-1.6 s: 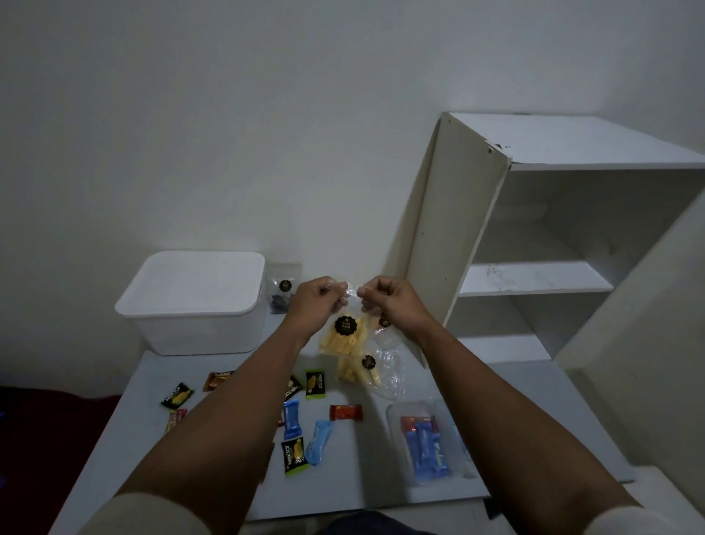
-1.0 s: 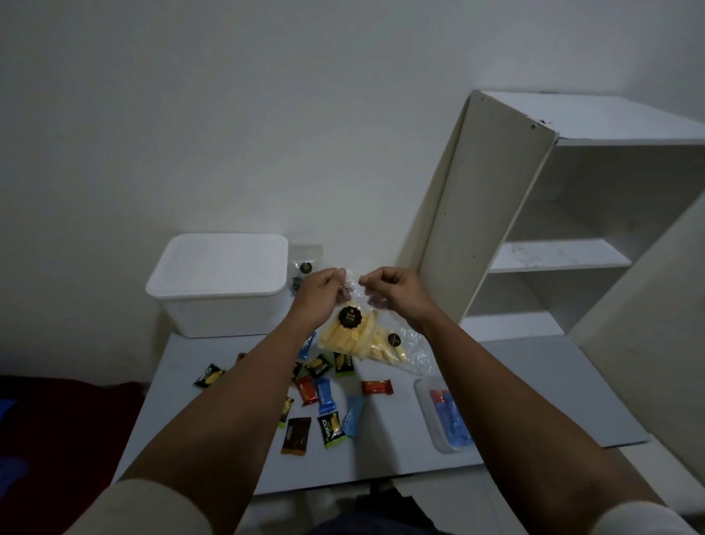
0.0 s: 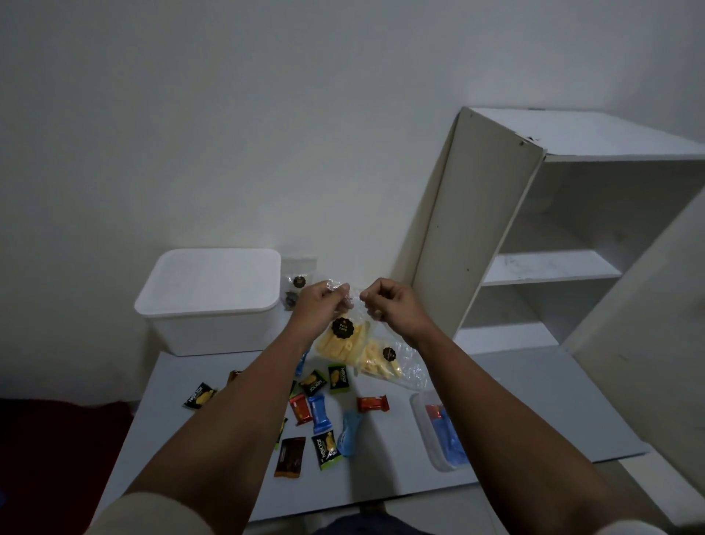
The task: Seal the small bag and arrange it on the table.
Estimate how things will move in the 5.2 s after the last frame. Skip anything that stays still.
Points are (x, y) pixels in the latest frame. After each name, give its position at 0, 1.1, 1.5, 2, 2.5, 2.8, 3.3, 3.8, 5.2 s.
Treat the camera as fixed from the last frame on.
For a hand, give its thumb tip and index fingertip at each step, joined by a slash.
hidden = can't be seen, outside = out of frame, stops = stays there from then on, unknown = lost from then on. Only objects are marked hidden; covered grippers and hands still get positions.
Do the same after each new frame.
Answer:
small clear bag of yellow sticks: (343, 328) (357, 315) (353, 301) (357, 307) (358, 303) (349, 302) (349, 292) (349, 281) (362, 291)
left hand: (345, 287)/(350, 299) (348, 287)/(351, 294) (342, 285)/(347, 284) (346, 283)/(350, 299) (346, 273)/(345, 287) (343, 266)/(345, 282) (343, 279)/(345, 289) (345, 282)/(347, 290) (354, 290)/(357, 286)
right hand: (362, 296)/(366, 305) (357, 294)/(358, 301) (354, 282)/(349, 290) (357, 290)/(356, 295) (357, 279)/(355, 286) (353, 281)/(353, 283) (354, 288)/(355, 292) (357, 294)/(355, 293) (369, 259)/(366, 262)

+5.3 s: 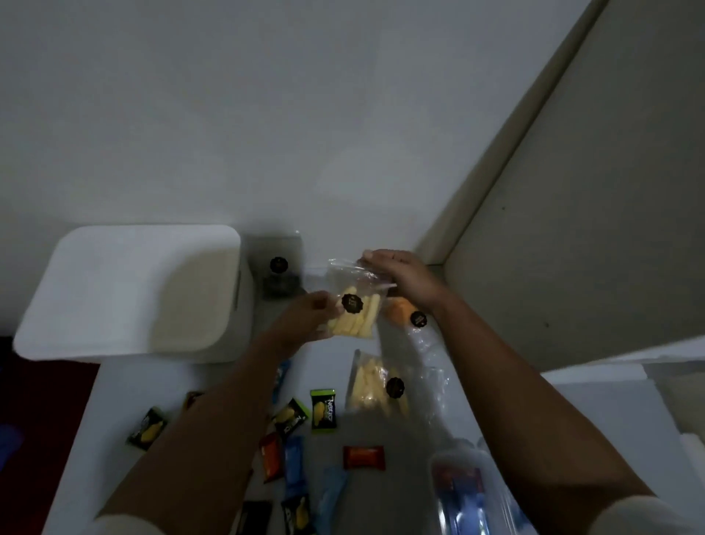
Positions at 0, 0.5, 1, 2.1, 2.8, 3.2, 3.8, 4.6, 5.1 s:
small clear bag of yellow sticks: (355, 302) (331, 271) (330, 272) stops
small clear bag of orange snacks: (413, 318) (413, 318) (413, 318) (407, 321) (375, 405) (385, 461) outside outside outside
left hand: (341, 311)/(342, 311) (317, 274)/(317, 280) (318, 291)/(316, 285) (411, 337)/(396, 332) (361, 404)/(358, 416) (365, 485)/(352, 509) outside outside outside
right hand: (364, 262)/(360, 269) (335, 270)/(339, 261) (371, 284)/(375, 271) (422, 306)/(419, 313) (365, 402)/(358, 406) (405, 467)/(399, 476) outside outside outside

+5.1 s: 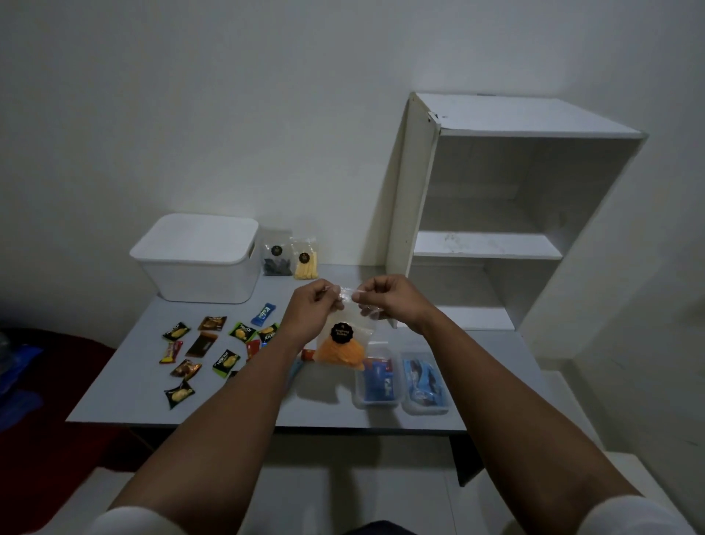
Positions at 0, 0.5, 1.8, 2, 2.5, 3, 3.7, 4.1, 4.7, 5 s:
small clear bag of orange snacks: (343, 331) (284, 286) (247, 276) (247, 276) (242, 278) (236, 278) (231, 274) (240, 277) (253, 276) (250, 273)
left hand: (334, 289)/(341, 300) (279, 249)/(285, 256) (251, 245)/(256, 251) (249, 243)/(254, 251) (240, 243)/(246, 252) (233, 243)/(239, 255) (243, 241)/(247, 244) (236, 239)/(244, 246) (242, 237)/(244, 247) (251, 237)/(258, 255)
right hand: (356, 297)/(358, 300) (303, 252)/(307, 258) (262, 248)/(264, 254) (258, 248)/(259, 254) (248, 248)/(251, 254) (255, 250)/(256, 255) (254, 245)/(256, 251) (257, 247)/(259, 253) (268, 249)/(267, 255) (249, 246)/(250, 249)

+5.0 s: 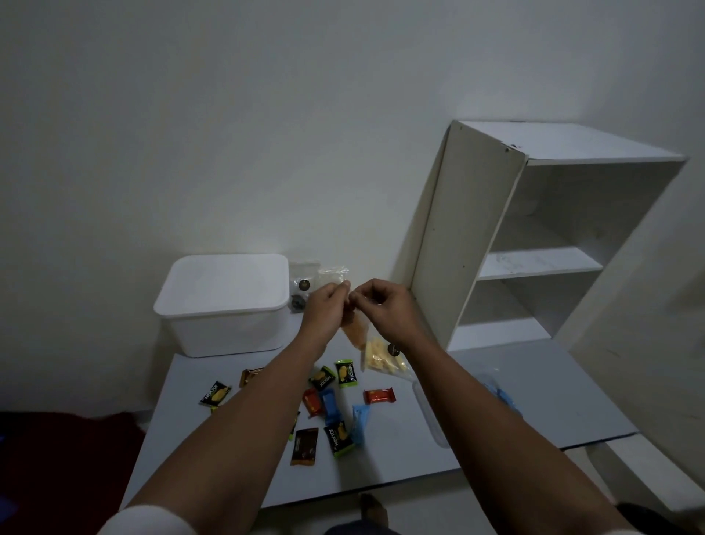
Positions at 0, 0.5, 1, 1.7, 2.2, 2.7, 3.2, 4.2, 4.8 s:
small clear bag of orange snacks: (355, 324) (351, 325) (353, 322) (342, 313) (337, 317) (336, 310) (345, 304) (375, 286) (357, 283)
left hand: (346, 284)/(352, 302) (341, 287)/(347, 301) (347, 288)/(350, 303) (346, 274)/(344, 293) (342, 273)/(339, 294) (337, 286)/(338, 296) (341, 292)/(339, 301) (365, 286)/(368, 287) (350, 293)/(350, 295)
right hand: (356, 295)/(354, 299) (356, 289)/(351, 295) (358, 297)/(357, 302) (355, 279)/(354, 288) (350, 291)/(350, 296) (350, 304)/(347, 303) (351, 299)/(349, 304) (383, 295)/(381, 292) (368, 291)/(365, 287)

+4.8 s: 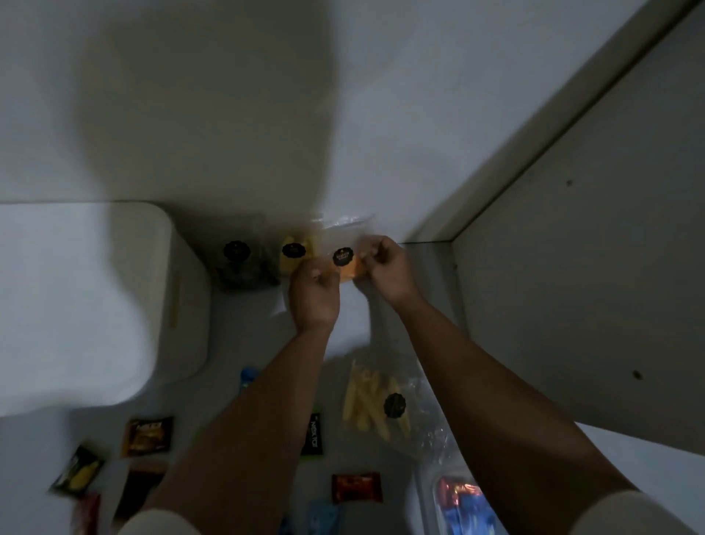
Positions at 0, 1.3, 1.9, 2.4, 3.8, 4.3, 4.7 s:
larger clear bag of yellow sticks: (391, 407) (381, 396) (305, 515) outside outside outside outside
left hand: (331, 270)/(331, 271) (367, 411)/(343, 391) outside outside outside outside outside
right hand: (368, 263)/(363, 254) (437, 415)/(438, 420) outside outside outside outside outside

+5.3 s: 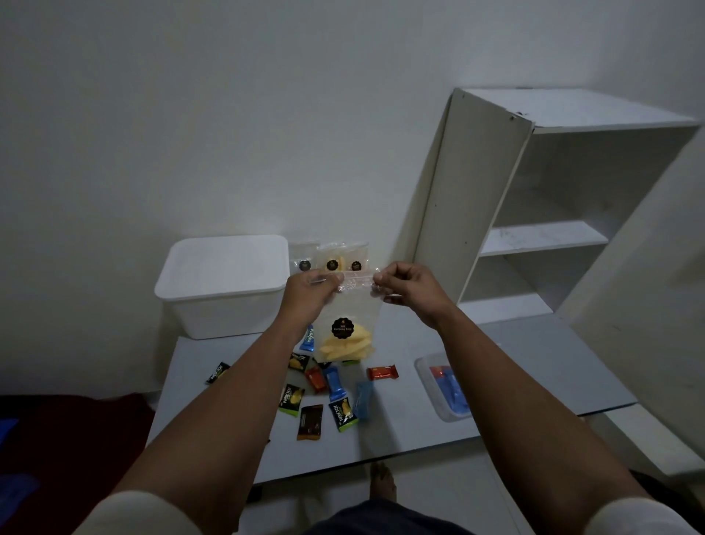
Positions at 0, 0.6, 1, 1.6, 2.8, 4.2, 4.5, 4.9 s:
larger clear bag of yellow sticks: (345, 320) (353, 320) (351, 322) (347, 319) (356, 336) (369, 327) (368, 327) (359, 320)
left hand: (341, 275)/(342, 277) (329, 273)/(338, 283) (334, 274)/(340, 283) (344, 285)/(346, 290) (353, 295)/(354, 303) (349, 285)/(352, 295) (352, 281)/(353, 292) (338, 277)/(346, 287)
right hand: (376, 279)/(378, 285) (383, 276)/(382, 283) (369, 283)/(370, 288) (360, 288)/(364, 295) (367, 292)/(370, 295) (386, 278)/(390, 285) (377, 280)/(378, 284) (377, 278)/(378, 284)

